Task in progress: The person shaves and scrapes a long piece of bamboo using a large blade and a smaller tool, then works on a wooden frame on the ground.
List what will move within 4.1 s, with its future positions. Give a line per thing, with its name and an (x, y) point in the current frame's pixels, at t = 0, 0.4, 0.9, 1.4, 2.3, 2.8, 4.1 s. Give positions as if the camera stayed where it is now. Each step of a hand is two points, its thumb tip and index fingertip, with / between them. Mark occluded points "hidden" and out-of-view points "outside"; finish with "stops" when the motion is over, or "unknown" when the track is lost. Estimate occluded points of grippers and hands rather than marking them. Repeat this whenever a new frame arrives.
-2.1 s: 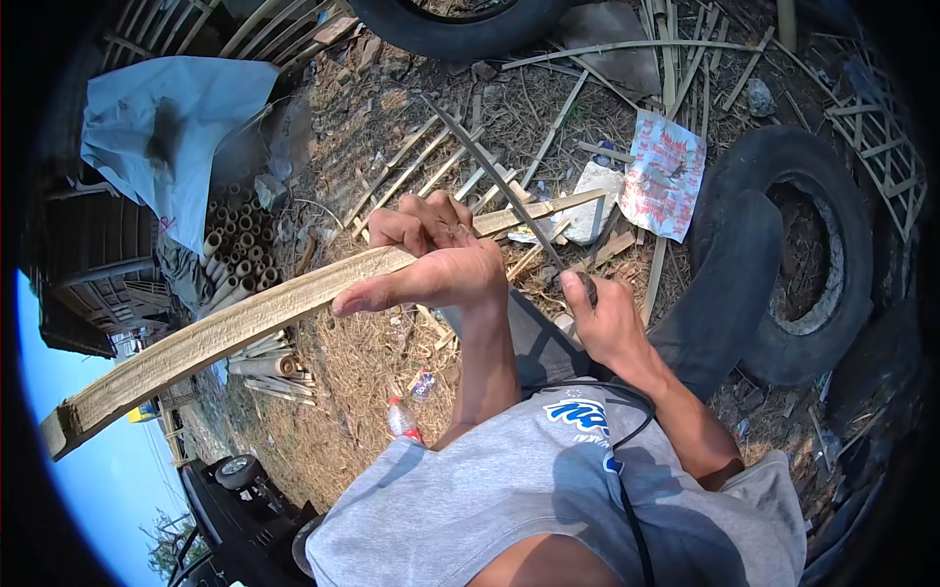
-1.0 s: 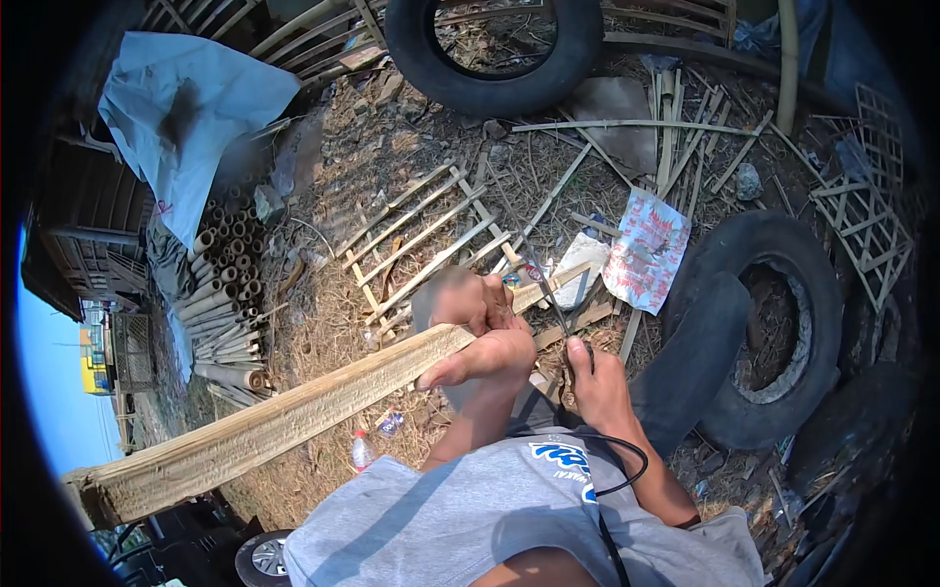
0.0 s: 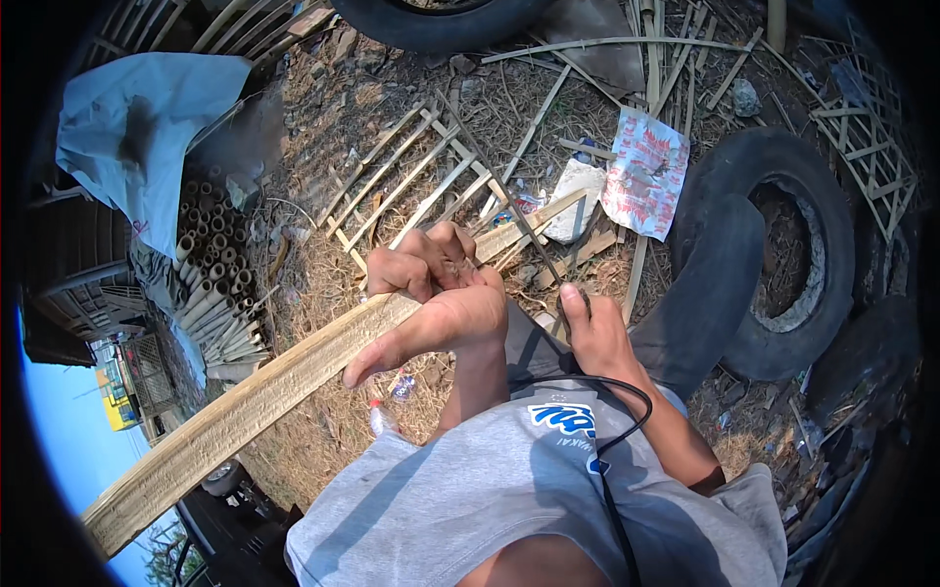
long split bamboo strip: (367, 323) (362, 341) (359, 373) (381, 375) (372, 371) (393, 396) (429, 243)
machete with dark handle: (526, 232) (529, 226) (494, 236) (521, 237) (492, 211) (550, 243) (606, 199)
left hand: (352, 404)/(415, 287) (348, 417)/(403, 305) (353, 427)/(402, 329) (372, 450)/(416, 337) (339, 413)/(406, 343) (407, 419)/(442, 370) (276, 354)/(337, 292)
right hand: (563, 289)/(573, 327) (553, 282)/(562, 315) (543, 298)/(556, 322) (559, 301)/(567, 326) (540, 290)/(555, 317) (566, 283)/(581, 308) (596, 217)/(602, 250)

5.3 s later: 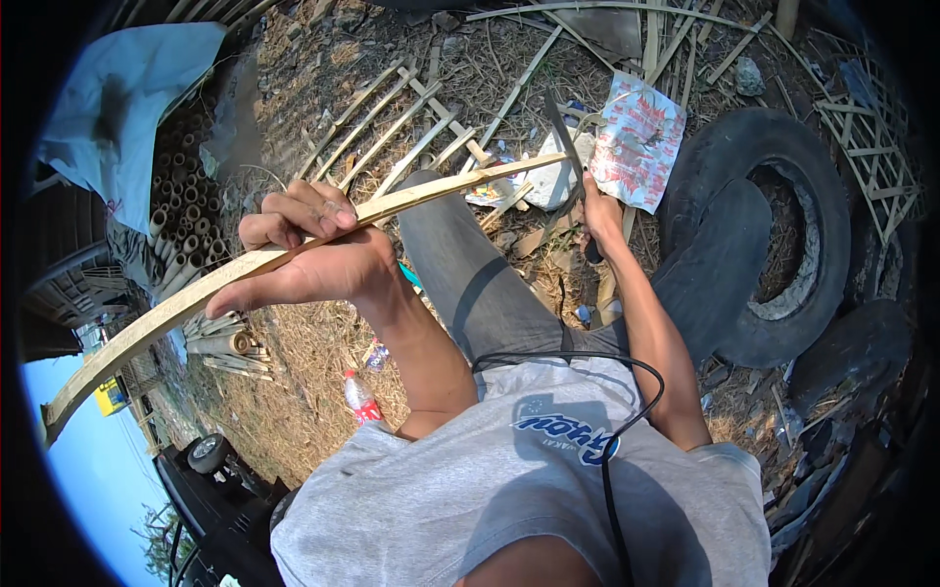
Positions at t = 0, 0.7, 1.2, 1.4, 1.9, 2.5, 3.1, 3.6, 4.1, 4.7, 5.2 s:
long split bamboo strip: (360, 216) (401, 216) (389, 227) (378, 231) (376, 217) (301, 215) (284, 145) (292, 177) (416, 172) (423, 190) (402, 204)
machete with dark handle: (573, 158) (502, 188) (406, 225) (420, 210) (414, 203) (543, 167) (598, 103) (481, 135) (427, 172) (497, 168) (467, 185)
left hand: (218, 334)/(293, 245) (242, 386)/(313, 268) (244, 380)/(310, 274) (238, 376)/(302, 278) (223, 347)/(295, 253) (207, 324)/(315, 198) (183, 261)/(316, 145) (202, 276)/(321, 168) (208, 315)/(315, 193) (227, 375)/(318, 232) (220, 363)/(308, 235)
right hand: (593, 172)/(587, 212) (551, 230)/(571, 270) (481, 296)/(514, 299) (482, 274)/(502, 306) (475, 261)/(503, 296) (570, 213)/(573, 266) (598, 177)/(583, 248) (527, 210)/(531, 263) (502, 239)/(514, 277) (543, 237)/(547, 288) (518, 252)/(524, 306)

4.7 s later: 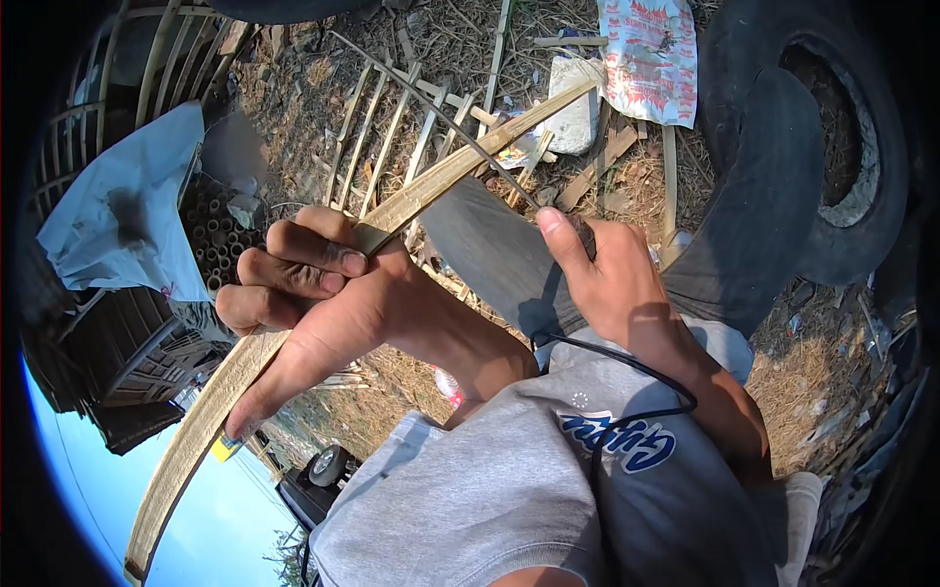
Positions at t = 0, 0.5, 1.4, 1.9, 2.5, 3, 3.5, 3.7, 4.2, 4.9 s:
long split bamboo strip: (379, 227) (373, 242) (352, 225) (385, 230) (439, 279) (446, 305) (441, 303) (424, 290) (423, 287) (449, 249)
machete with dark handle: (477, 150) (437, 191) (516, 99) (468, 133) (462, 208) (472, 220) (462, 255) (478, 205) (470, 191) (502, 210)
left hand: (258, 461)/(291, 316) (256, 448)/(285, 320) (204, 471)/(238, 325) (255, 498)/(288, 325) (328, 556)/(346, 406) (351, 558)/(363, 426) (285, 507)/(332, 405) (288, 513)/(327, 413) (288, 523)/(331, 409) (292, 498)/(335, 398)
right hand: (549, 214)/(580, 260) (510, 253)/(546, 300) (578, 201)/(598, 252) (554, 220)/(580, 260) (569, 296)/(585, 306) (576, 293)/(610, 314) (571, 302)/(605, 309) (568, 282)/(585, 288) stops

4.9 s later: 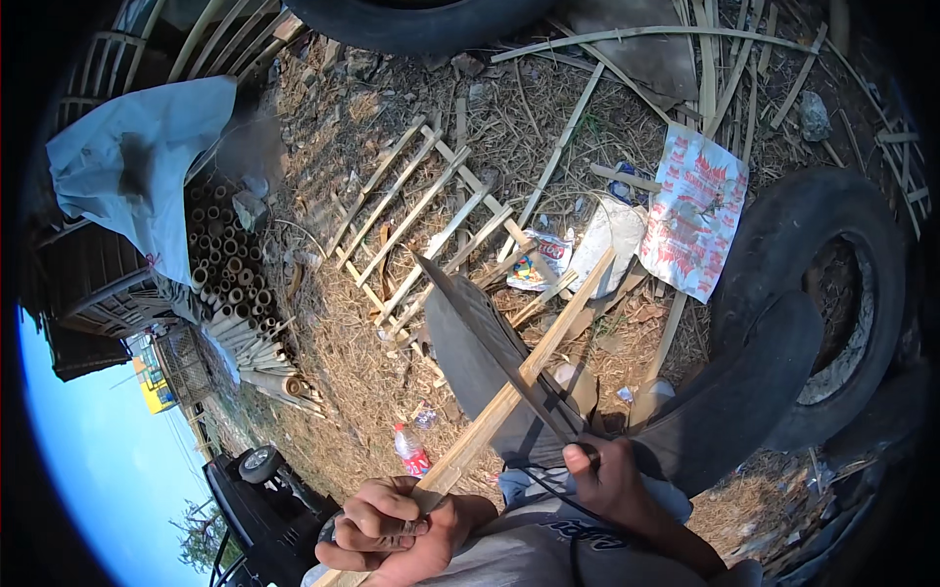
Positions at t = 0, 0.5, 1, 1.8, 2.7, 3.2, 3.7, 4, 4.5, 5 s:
long split bamboo strip: (470, 443) (489, 431) (442, 459) (353, 491) (350, 433) (353, 455) (336, 452) (346, 524) (288, 553) (302, 559)
machete with dark handle: (514, 379) (429, 442) (502, 353) (539, 338) (565, 337) (574, 335) (559, 346) (576, 338) (519, 368) (536, 366)
left hand: outside/(368, 551) outside/(360, 558) outside/(358, 562) (383, 537)/(429, 411) (355, 483)/(447, 391) (341, 498)/(416, 407) (345, 514)/(442, 399) (250, 548)/(293, 484) (242, 542)/(323, 534) (254, 541)/(335, 545)
right hand: (556, 460)/(568, 462) (542, 491)/(563, 483) (562, 442)/(575, 450) (572, 427)/(579, 442) (588, 377)/(591, 417) (597, 374)/(601, 422) (586, 401)/(582, 437) (599, 396)/(592, 434) (549, 438)/(555, 451) (579, 428)/(576, 452)

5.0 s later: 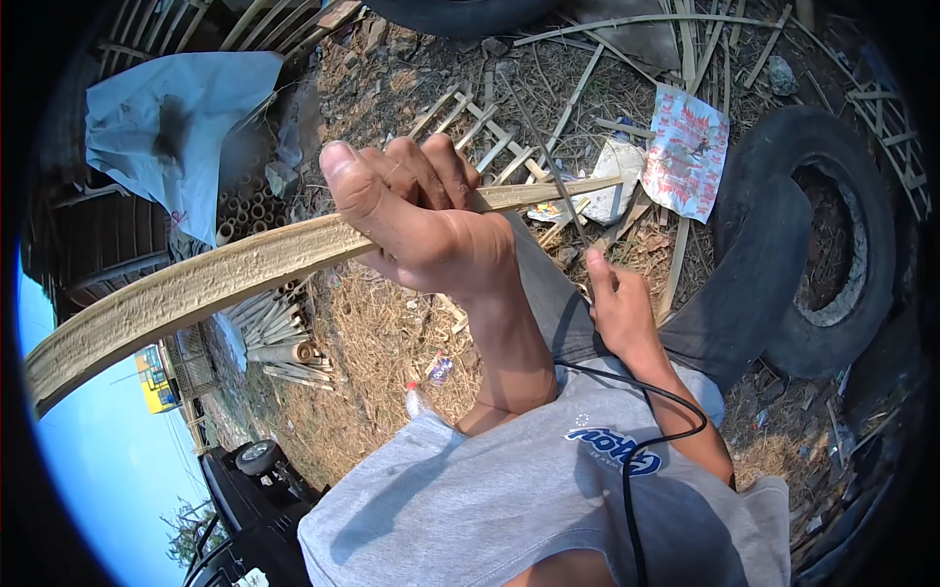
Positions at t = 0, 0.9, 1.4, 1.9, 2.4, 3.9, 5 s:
long split bamboo strip: (335, 238) (465, 211) (459, 204) (464, 217) (439, 222) (469, 249) (425, 266)
machete with dark handle: (562, 194) (531, 190) (555, 190) (548, 210) (496, 201) (531, 200) (497, 219)
left hand: (309, 167)/(383, 224) (312, 219)/(386, 271) (297, 213)/(369, 266) (306, 226)/(378, 280) (294, 213)/(348, 260) (302, 302)/(384, 316) (293, 285)/(350, 317)
right hand: (606, 247)/(605, 300) (580, 253)/(585, 295) (593, 272)/(596, 322) (592, 283)/(589, 329) (541, 262)/(542, 297) (580, 262)/(583, 307) (541, 279)/(554, 301)

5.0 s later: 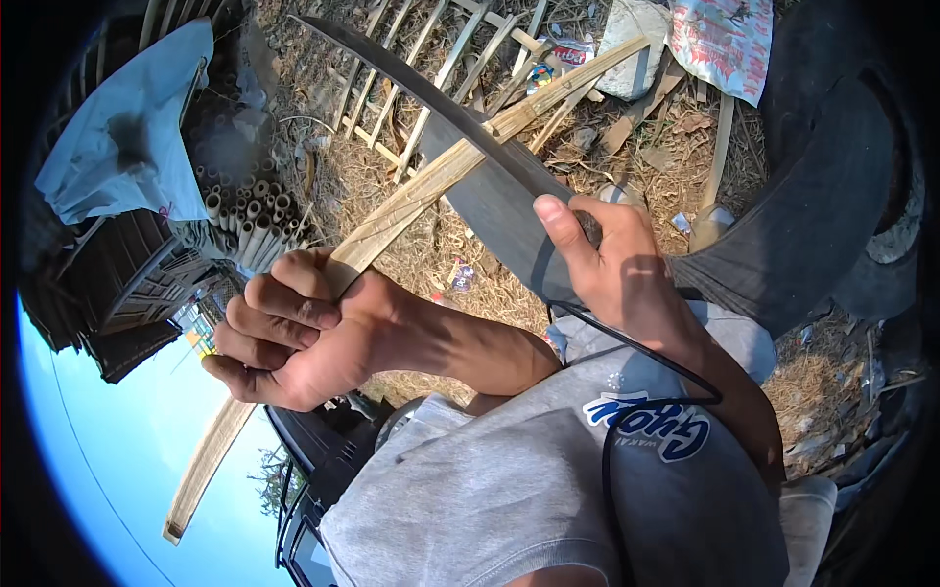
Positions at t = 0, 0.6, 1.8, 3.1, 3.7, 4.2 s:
long split bamboo strip: (360, 249) (347, 240) (358, 240) (354, 239) (431, 129) (325, 67)
machete with dark handle: (470, 129) (462, 122) (486, 107) (498, 36) (540, 28) outside
left hand: (204, 364)/(281, 362) (191, 350)/(265, 354) (193, 361)/(267, 362) (147, 394)/(241, 387) (173, 239)/(280, 265) unknown
right hand: (543, 211)/(569, 226) (532, 196)/(560, 216) (550, 194)/(572, 226) (626, 183)/(625, 228) (624, 147)/(629, 205) (636, 134)/(637, 201)

